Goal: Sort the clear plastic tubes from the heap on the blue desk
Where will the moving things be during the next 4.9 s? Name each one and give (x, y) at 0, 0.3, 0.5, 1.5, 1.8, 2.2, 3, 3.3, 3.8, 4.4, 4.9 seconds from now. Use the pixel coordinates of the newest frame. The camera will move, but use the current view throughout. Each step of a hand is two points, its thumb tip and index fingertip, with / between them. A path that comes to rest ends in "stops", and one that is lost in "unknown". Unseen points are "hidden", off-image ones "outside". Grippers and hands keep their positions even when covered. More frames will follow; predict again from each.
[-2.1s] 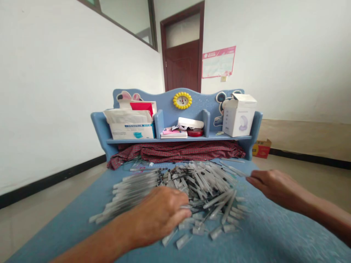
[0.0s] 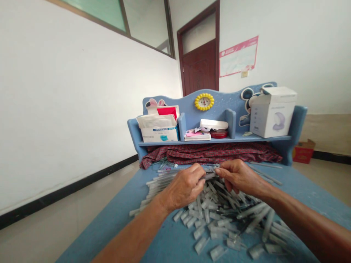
clear plastic pen tube: (209, 176) (211, 173) (212, 173) (212, 174) (212, 174) (214, 176) (215, 180) (215, 180) (212, 182) (213, 185) (187, 174)
left hand: (203, 180)/(206, 182) (204, 178)/(207, 177) (205, 178)/(208, 177) (207, 179)/(207, 179) (208, 179)/(207, 179) (208, 180)/(208, 181) (209, 183)/(209, 189) (209, 184)/(210, 190) (206, 184)/(206, 189) (208, 188)/(208, 193) (186, 177)/(182, 182)
right hand: (214, 172)/(225, 182) (217, 169)/(223, 177) (218, 167)/(224, 177) (218, 169)/(221, 176) (218, 171)/(220, 176) (218, 174)/(222, 178) (220, 182)/(224, 180) (220, 178)/(231, 186) (227, 191)/(226, 189) (222, 187)/(223, 189) (237, 166)/(241, 169)

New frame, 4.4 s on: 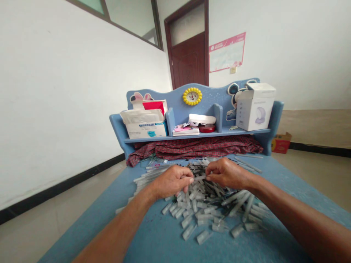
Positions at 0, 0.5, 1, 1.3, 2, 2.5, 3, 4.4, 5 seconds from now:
clear plastic pen tube: (200, 178) (175, 169) (188, 171) (200, 173) (204, 182) (205, 195) (206, 208) hidden hidden
left hand: (195, 181)/(195, 186) (174, 172)/(170, 177) (185, 174)/(183, 179) (194, 178)/(195, 181) (198, 187)/(190, 193) unknown
right hand: (208, 179)/(209, 181) (222, 158)/(225, 161) (217, 165)/(223, 170) (206, 172)/(209, 174) (217, 188)/(224, 192) unknown

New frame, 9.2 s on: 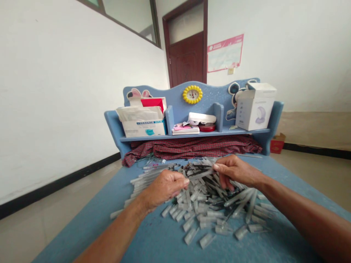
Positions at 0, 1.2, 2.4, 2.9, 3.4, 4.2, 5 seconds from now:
clear plastic pen tube: (200, 175) (201, 179) (202, 180) (199, 182) (199, 185) (181, 166) (203, 188)
left hand: (190, 181)/(186, 192) (191, 184)/(187, 196) (190, 184)/(186, 197) (188, 184)/(182, 197) (190, 187)/(183, 199) (174, 170)/(171, 179) (202, 192)/(191, 203)
right hand: (212, 170)/(217, 178) (212, 175)/(218, 179) (213, 179)/(219, 180) (217, 188)/(219, 185) (214, 186)/(216, 188) (243, 157)/(247, 160) (213, 193)/(213, 190)

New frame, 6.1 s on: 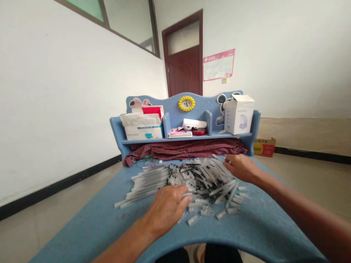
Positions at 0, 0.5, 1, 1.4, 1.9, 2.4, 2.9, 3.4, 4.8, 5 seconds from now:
clear plastic pen tube: hidden hidden hidden hidden (181, 182) (195, 173) (192, 179) (194, 181) (186, 182) (176, 178)
left hand: (192, 198)/(187, 205) (192, 196)/(186, 196) (145, 201)/(145, 203) (143, 204)/(145, 206) (172, 191)/(174, 193) (186, 179)/(189, 179) (184, 185)/(187, 186) (184, 185)/(188, 188) (177, 187)/(181, 191) (171, 181)/(173, 184)
right hand: (225, 163)/(227, 167) (221, 166)/(228, 171) (214, 179)/(221, 185) (206, 191)/(214, 198) (192, 172)/(201, 184) (203, 169)/(207, 173) (200, 173)/(203, 175) (201, 173)/(208, 182) (212, 169)/(216, 172) (225, 155)/(228, 159)

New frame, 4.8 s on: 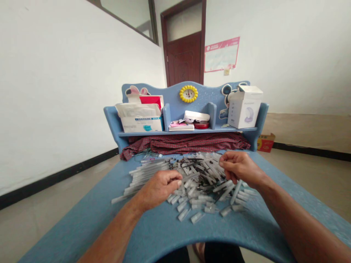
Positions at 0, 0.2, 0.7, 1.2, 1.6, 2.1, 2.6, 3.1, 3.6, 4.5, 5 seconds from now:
clear plastic pen tube: (188, 178) (178, 173) (186, 174) (197, 183) (196, 189) hidden hidden hidden hidden hidden hidden
left hand: (180, 183)/(183, 187) (172, 177)/(174, 180) (179, 181)/(180, 185) (186, 189)/(189, 194) (186, 193)/(187, 199) unknown
right hand: (218, 165)/(221, 168) (231, 150)/(234, 154) (218, 166)/(218, 169) (207, 178)/(207, 177) (206, 191)/(212, 194) outside unknown

